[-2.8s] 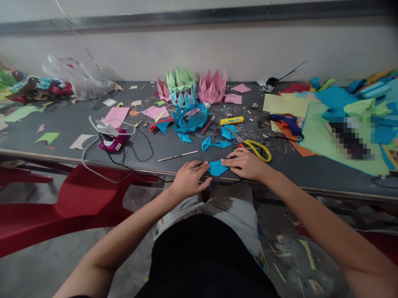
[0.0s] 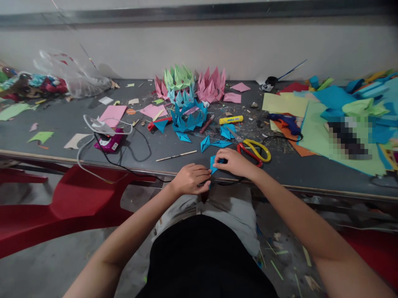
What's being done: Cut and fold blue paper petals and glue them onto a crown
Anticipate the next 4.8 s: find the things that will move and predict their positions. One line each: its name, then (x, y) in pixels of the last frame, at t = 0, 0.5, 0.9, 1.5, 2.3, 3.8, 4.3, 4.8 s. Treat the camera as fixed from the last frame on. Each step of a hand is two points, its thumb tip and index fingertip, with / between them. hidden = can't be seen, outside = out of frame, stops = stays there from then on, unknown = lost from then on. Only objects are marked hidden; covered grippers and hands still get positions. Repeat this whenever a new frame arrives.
left hand: (209, 182)/(212, 178) (212, 184)/(213, 177) (217, 187)/(216, 176) (219, 188)/(220, 173) (222, 187)/(220, 170) (224, 184)/(220, 167) stops
right hand: (213, 165)/(216, 166) (213, 165)/(216, 166) (214, 165)/(215, 165) (219, 158)/(216, 157) (219, 160)/(221, 163) (221, 164)/(224, 164) (221, 163)/(225, 163) (221, 164)/(228, 161)

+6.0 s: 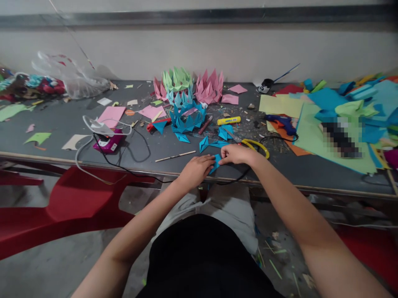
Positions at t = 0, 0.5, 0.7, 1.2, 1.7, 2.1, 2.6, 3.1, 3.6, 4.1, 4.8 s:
left hand: (213, 166)/(217, 163) (216, 169)/(212, 162) (211, 162)/(209, 159) (208, 161)/(210, 155) (207, 163)/(208, 162) (207, 164)/(206, 162) (203, 162)/(207, 163) (202, 164)/(204, 166) (209, 173)/(209, 165) (210, 181)/(210, 162) (212, 167)/(210, 162)
right hand: (219, 164)/(225, 160) (216, 160)/(221, 160) (215, 162)/(217, 159) (217, 162)/(211, 153) (214, 160)/(209, 157) (213, 157)/(206, 159) (213, 158)/(207, 161) (214, 159)/(207, 161) (212, 159)/(206, 162) (213, 160)/(208, 158) (216, 166)/(211, 165)

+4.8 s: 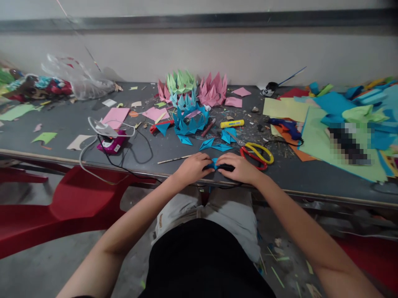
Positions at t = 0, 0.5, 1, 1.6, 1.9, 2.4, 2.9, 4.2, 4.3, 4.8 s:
left hand: (214, 170)/(213, 165) (211, 167)/(213, 165) (212, 169)/(212, 168) (208, 175)/(210, 174) (210, 176)/(213, 167) (212, 178)/(213, 169) (215, 182)/(215, 167) (216, 185)/(217, 161) stops
right hand: (219, 169)/(214, 168) (218, 165)/(215, 168) (215, 163)/(216, 165) (213, 162)/(217, 164) (214, 161)/(216, 163) (214, 161)/(216, 163) (215, 162)/(220, 161) (216, 160)/(216, 158) (217, 159)/(217, 158) (220, 163)/(214, 161)

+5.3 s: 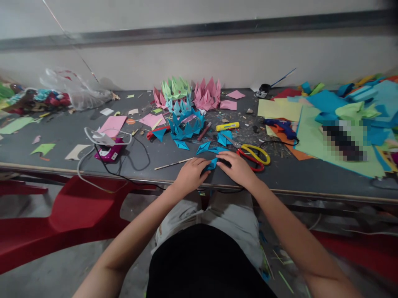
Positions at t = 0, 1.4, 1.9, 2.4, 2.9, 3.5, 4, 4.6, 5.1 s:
blue folded paper petal: (213, 164) (208, 157) stops
blue paper crown: (187, 125) (185, 121) (186, 123) (175, 133) (176, 137) (176, 134) (186, 141) (184, 142) (188, 141)
dark blue hot glue gun: (282, 126) (282, 126) (282, 126) (282, 126) (282, 126) (282, 126) (282, 126) (279, 124) (270, 116)
left hand: (210, 172)/(212, 164) (190, 133)/(191, 125) (175, 123)/(178, 124) (153, 134)/(152, 132) (156, 128)/(156, 129) (154, 123)/(157, 124) (167, 126)/(169, 133) (170, 131)/(170, 136) (172, 130)/(172, 136)
right hand: (218, 162)/(214, 158) (238, 232)/(223, 227) (217, 168)/(210, 173) (210, 162)/(205, 163) (189, 152)/(182, 149) (190, 153)/(184, 152) (217, 142)/(213, 140) (279, 130)/(285, 128) (273, 128)/(280, 121)

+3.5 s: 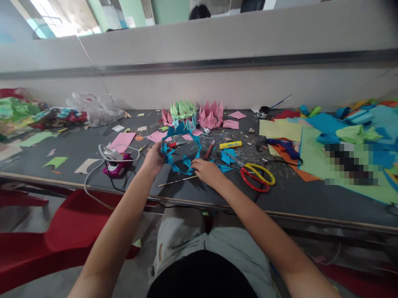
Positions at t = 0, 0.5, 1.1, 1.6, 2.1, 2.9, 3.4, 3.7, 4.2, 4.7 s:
blue paper crown: (182, 151) (193, 158) (191, 159) (194, 158) (198, 161) (197, 168) (201, 166) (200, 163) (195, 168) (187, 168)
dark blue hot glue gun: (284, 146) (284, 146) (283, 144) (273, 136) (235, 158) (260, 149) (266, 153) (250, 155) (254, 148) hidden
left hand: (163, 140)/(166, 141) (176, 145)/(177, 151) (179, 149)/(178, 154) (180, 149)/(180, 154) (184, 154)/(182, 161) (179, 169)/(182, 177) (187, 167)/(190, 173) (185, 161)/(187, 168) (178, 160)/(182, 168) (167, 164)/(171, 167)
right hand: (195, 170)/(190, 169) (223, 160)/(218, 157) (284, 150)/(290, 147) (278, 148)/(284, 141) (234, 171)/(241, 159) (253, 161)/(267, 155) (257, 162)/(268, 161) (245, 167)/(257, 159) (249, 159)/(261, 153) unknown

